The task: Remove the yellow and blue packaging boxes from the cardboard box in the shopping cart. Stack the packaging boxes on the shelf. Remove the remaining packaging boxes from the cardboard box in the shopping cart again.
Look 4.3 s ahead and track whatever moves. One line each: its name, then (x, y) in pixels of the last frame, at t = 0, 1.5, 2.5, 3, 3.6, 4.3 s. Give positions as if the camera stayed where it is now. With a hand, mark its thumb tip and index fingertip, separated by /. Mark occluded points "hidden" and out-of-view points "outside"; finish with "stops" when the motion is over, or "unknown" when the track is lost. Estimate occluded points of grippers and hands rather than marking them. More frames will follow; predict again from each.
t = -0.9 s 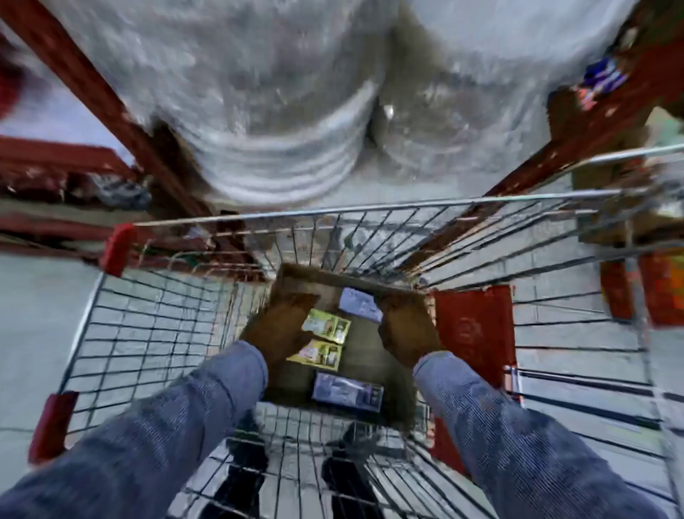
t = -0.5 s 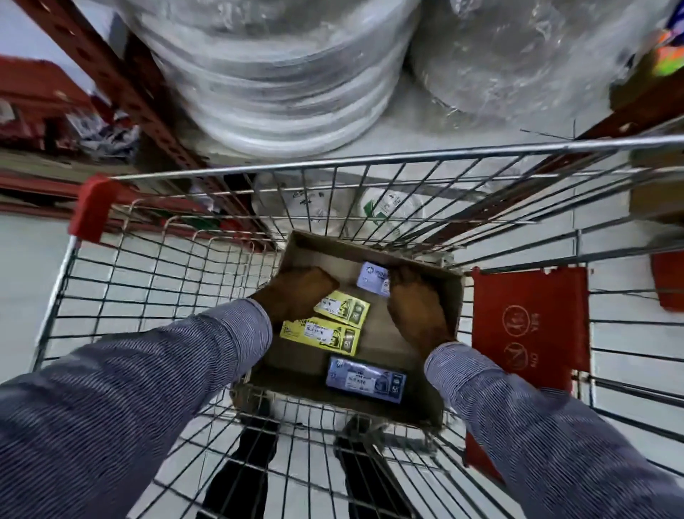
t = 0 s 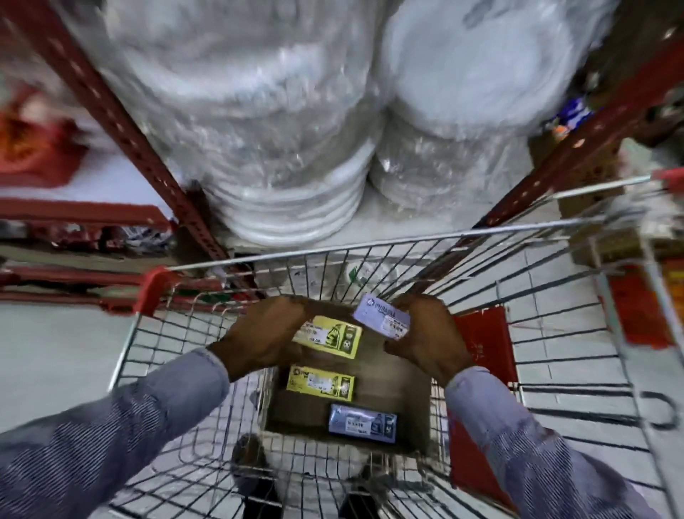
yellow packaging box: (321, 383) (321, 383) (321, 383) (321, 383) (331, 385) (326, 345)
blue packaging box: (362, 424) (362, 424) (362, 424) (362, 424) (355, 419) (367, 384)

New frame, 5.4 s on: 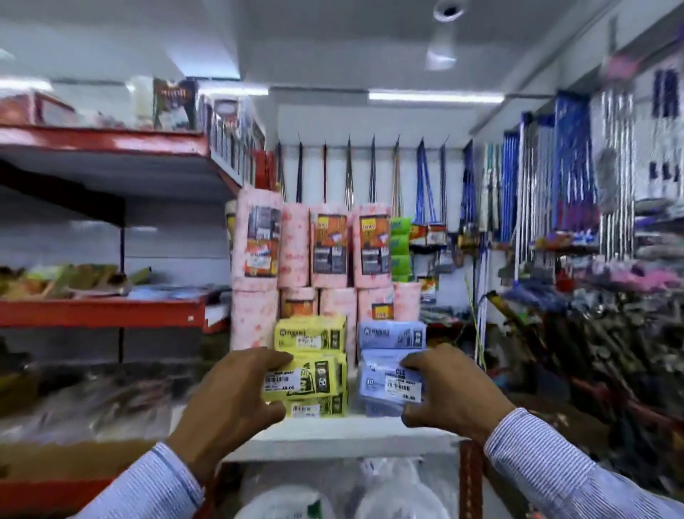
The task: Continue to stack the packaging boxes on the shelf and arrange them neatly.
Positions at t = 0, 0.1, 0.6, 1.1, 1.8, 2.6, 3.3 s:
yellow packaging box: (297, 380) (303, 361) (309, 339) (310, 341) (301, 343) (312, 343) (312, 343)
blue packaging box: (398, 380) (398, 355) (399, 341) (407, 343) (407, 343) (414, 344) (402, 347)
left hand: (280, 413)/(289, 358) (291, 392)/(296, 341) (300, 355)/(308, 324) (302, 356)/(311, 324) (293, 366)/(290, 329) (406, 360)/(406, 323) (399, 358)/(393, 322)
right hand: (406, 417)/(418, 391) (405, 388)/(415, 364) (407, 353)/(412, 341) (336, 352)/(332, 313) (312, 365)/(313, 325) (429, 351)/(435, 316) (411, 353)/(417, 318)

